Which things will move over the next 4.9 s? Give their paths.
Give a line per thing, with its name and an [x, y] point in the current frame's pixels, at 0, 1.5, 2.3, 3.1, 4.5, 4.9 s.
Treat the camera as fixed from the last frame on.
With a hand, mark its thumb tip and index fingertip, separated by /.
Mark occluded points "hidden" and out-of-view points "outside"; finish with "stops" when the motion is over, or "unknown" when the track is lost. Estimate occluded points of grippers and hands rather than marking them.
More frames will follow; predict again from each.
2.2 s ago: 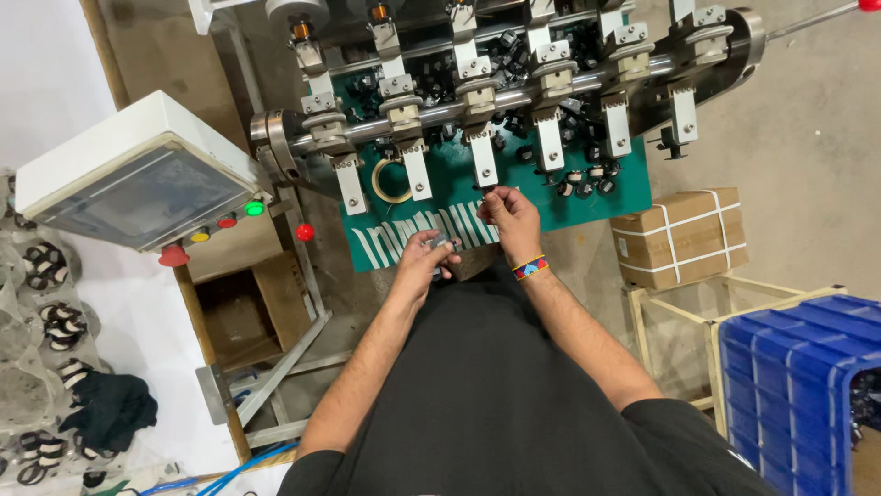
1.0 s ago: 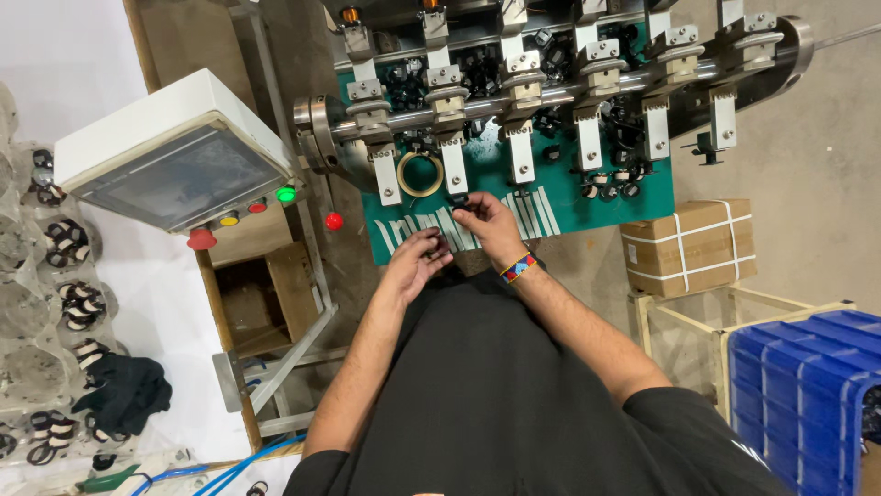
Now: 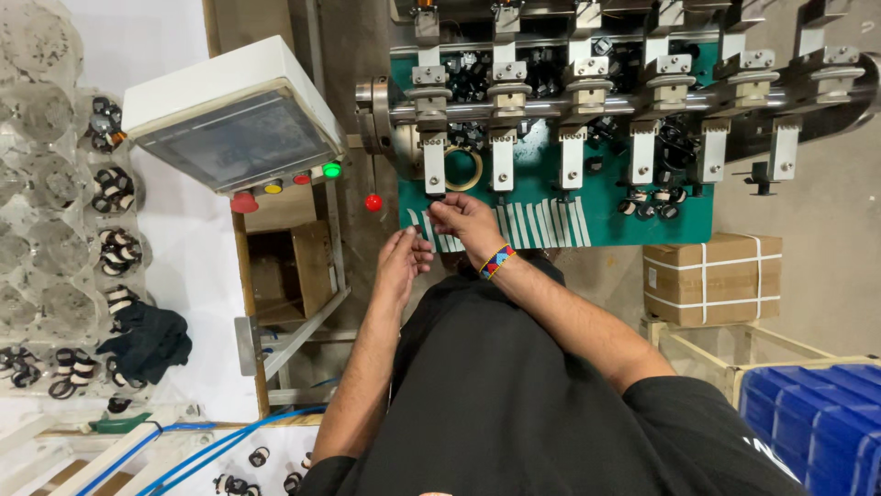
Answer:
bunch of taped black coils: [651, 203] [645, 207] [634, 197] [630, 191] [364, 460] [353, 451]
left hand: [409, 227]/[420, 230] [474, 272]/[471, 278] [489, 316]/[481, 325] [479, 338]/[467, 347] [401, 450]/[367, 479] [383, 434]/[326, 477]
right hand: [436, 203]/[433, 201] [612, 222]/[627, 192] [604, 218]/[595, 194] [599, 200]/[601, 178] [392, 447]/[344, 451] [384, 418]/[318, 419]

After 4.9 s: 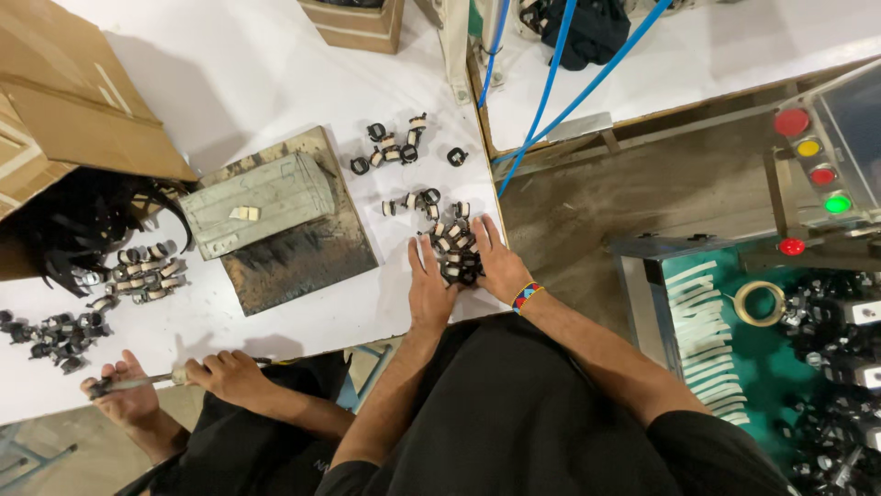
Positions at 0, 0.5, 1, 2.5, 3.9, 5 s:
black cloth: [585, 30] [585, 30] [598, 19] [718, 357] [829, 481] [784, 439]
bunch of taped black coils: [460, 262] [411, 186] [393, 171] hidden hidden hidden
left hand: [464, 284]/[420, 237] [437, 221]/[412, 190] [601, 62]/[623, 12] [706, 279]/[699, 275] outside/[770, 447] [794, 383]/[785, 351]
right hand: [478, 282]/[479, 218] [484, 255]/[491, 206] [604, 363]/[621, 358] [711, 368]/[707, 350] outside outside/[846, 494]

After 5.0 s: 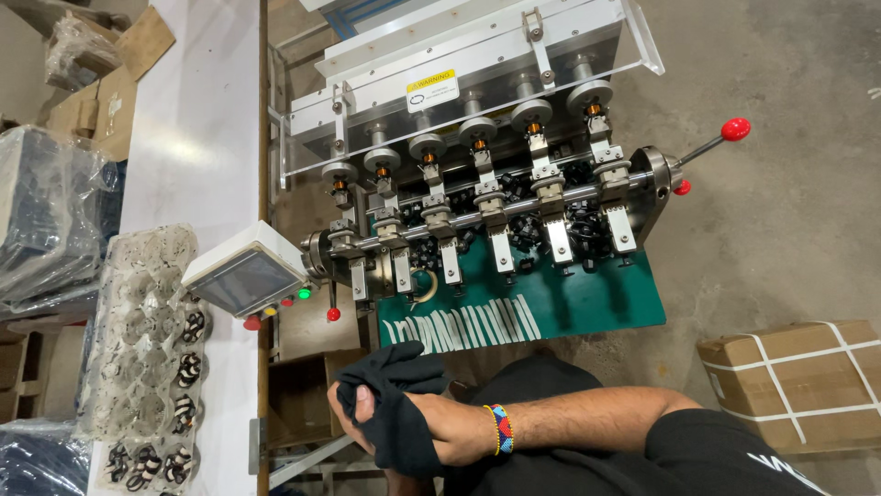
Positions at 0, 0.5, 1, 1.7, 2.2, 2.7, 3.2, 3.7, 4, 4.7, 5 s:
black cloth: [396, 402] [407, 343] [444, 359] [406, 355] [452, 327] [453, 337] [448, 382] [437, 381] [566, 326] [634, 289] [566, 316]
left hand: [347, 398]/[359, 368] [398, 370]/[390, 337] [422, 363]/[430, 352] [374, 352]/[366, 326] [455, 434]/[443, 348] [410, 386]/[415, 347] [424, 380]/[439, 367] [392, 372]/[425, 355] [431, 381]/[439, 368] [433, 407]/[431, 395] [467, 403]/[464, 390]
right hand: [392, 449]/[365, 433] [421, 375]/[406, 352] [438, 383]/[425, 376] [424, 390]/[406, 362] [434, 369]/[423, 357] [439, 348]/[435, 356] [432, 384]/[421, 381] [431, 388]/[421, 363] [598, 324]/[597, 305] [640, 291]/[643, 272] [585, 327]/[555, 302]

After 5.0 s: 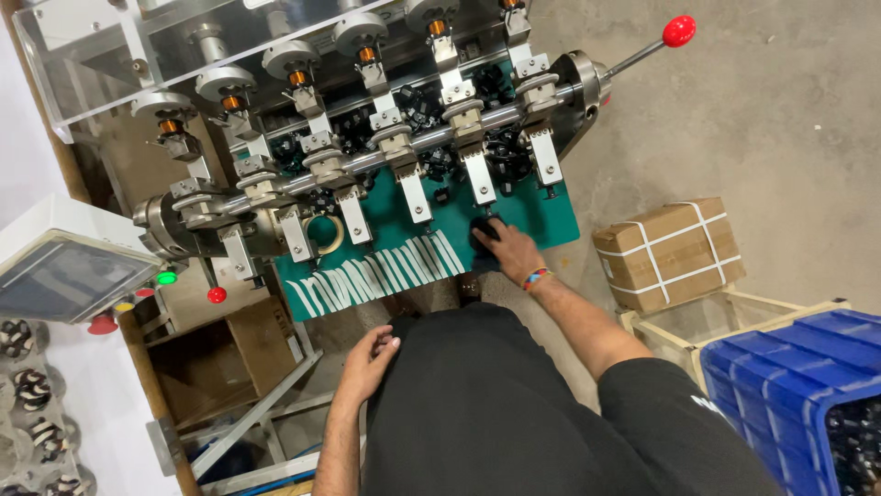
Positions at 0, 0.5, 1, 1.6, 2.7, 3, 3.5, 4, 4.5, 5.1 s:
masking tape roll: [324, 234] [324, 234] [324, 234] [324, 234] [375, 284] [439, 294] [522, 291] [529, 278] [519, 292] [520, 280]
black cloth: [483, 240] [474, 229] [523, 226] [363, 330] [117, 477] [117, 477] hidden hidden hidden hidden
left hand: [394, 345]/[388, 331] [395, 342]/[392, 330] [380, 347]/[378, 337] [348, 331]/[335, 307] [355, 315]/[338, 284] [438, 301]/[427, 288] [504, 224]/[499, 225] [507, 236]/[497, 226] [496, 262]/[478, 232] [492, 202]/[491, 215]
right hand: [503, 247]/[471, 226] [481, 219]/[469, 192] [529, 230]/[516, 197] [374, 313]/[366, 293] [385, 300]/[387, 287] [441, 311]/[445, 300] [514, 269]/[506, 288] [520, 259]/[515, 279] [497, 287]/[505, 283] [512, 259]/[504, 274]

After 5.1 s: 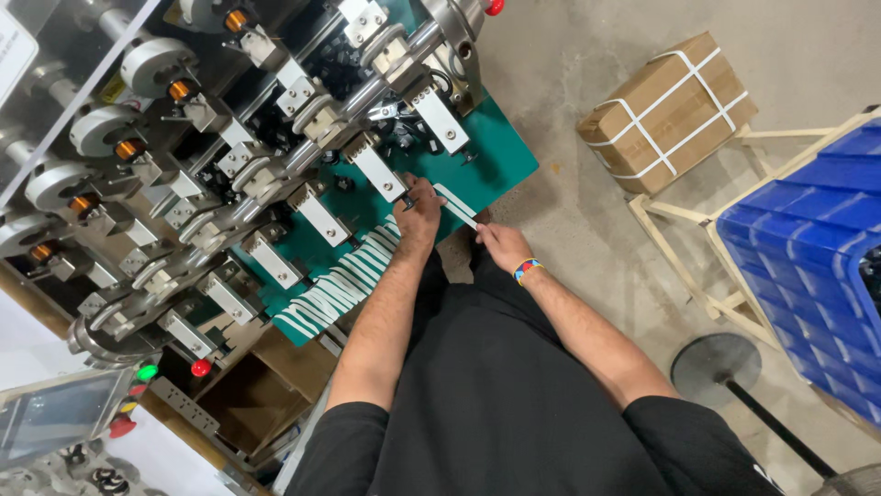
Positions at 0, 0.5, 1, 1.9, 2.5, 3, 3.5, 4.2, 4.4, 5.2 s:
masking tape roll: [483, 236] [466, 262] [473, 236] [461, 240] [469, 254] [466, 260] [463, 266] [456, 252] [456, 266] [467, 246]
strip of masking tape: hidden hidden hidden hidden [444, 234] [415, 235] [412, 233] [412, 233] [412, 233] hidden
left hand: [423, 164]/[427, 178] [479, 258]/[461, 249] [448, 194]/[429, 188] [431, 203]/[420, 191] [430, 211]/[416, 210] [431, 228]/[407, 202] [458, 261]/[443, 256] [428, 229]/[402, 210] [455, 267]/[439, 259] [413, 238]/[396, 225]
right hand: [468, 216]/[469, 231] [447, 268]/[453, 258] [456, 223]/[469, 242] [447, 228]/[463, 243] [457, 241]/[455, 257] [445, 232]/[461, 243] [444, 277]/[444, 264] [434, 253]/[446, 246] [438, 280]/[440, 264] [440, 249]/[451, 250]

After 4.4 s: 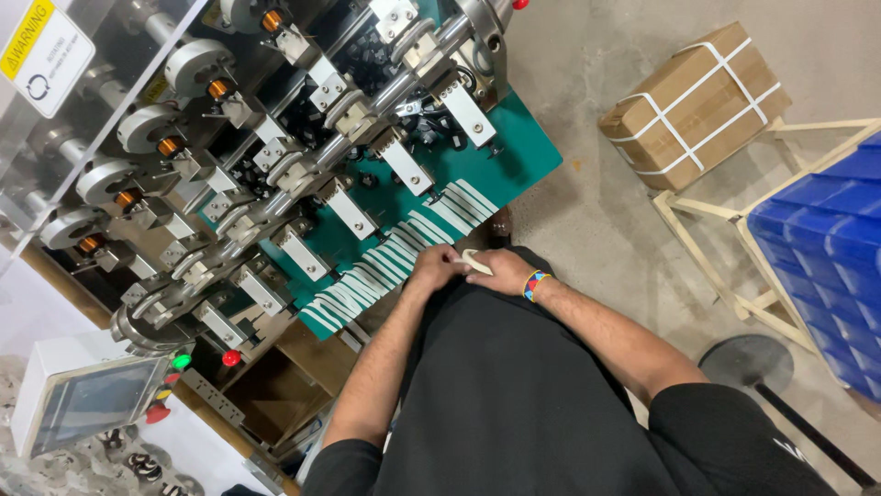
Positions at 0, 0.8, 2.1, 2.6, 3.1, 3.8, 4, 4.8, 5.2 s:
masking tape roll: [476, 262] [488, 241] outside outside outside outside outside [303, 315] [301, 276]
short lever with red knob: [231, 358] [231, 358] [231, 358] [220, 342] [232, 336] [229, 350] stops
steel shaft with six bobbin arms: [325, 157] [325, 157] [325, 157] [325, 157] [311, 166] [289, 182] [283, 190] stops
left hand: [475, 262]/[460, 254] [434, 233]/[418, 221] [204, 369]/[226, 349] [204, 312]/[219, 309] [210, 312]/[226, 308] [168, 359]/[200, 327] [189, 385]/[196, 391] [319, 321]/[311, 321] [317, 229]/[299, 217]
right hand: [459, 275]/[461, 259] [461, 244]/[472, 245] [490, 157]/[488, 140] outside unknown

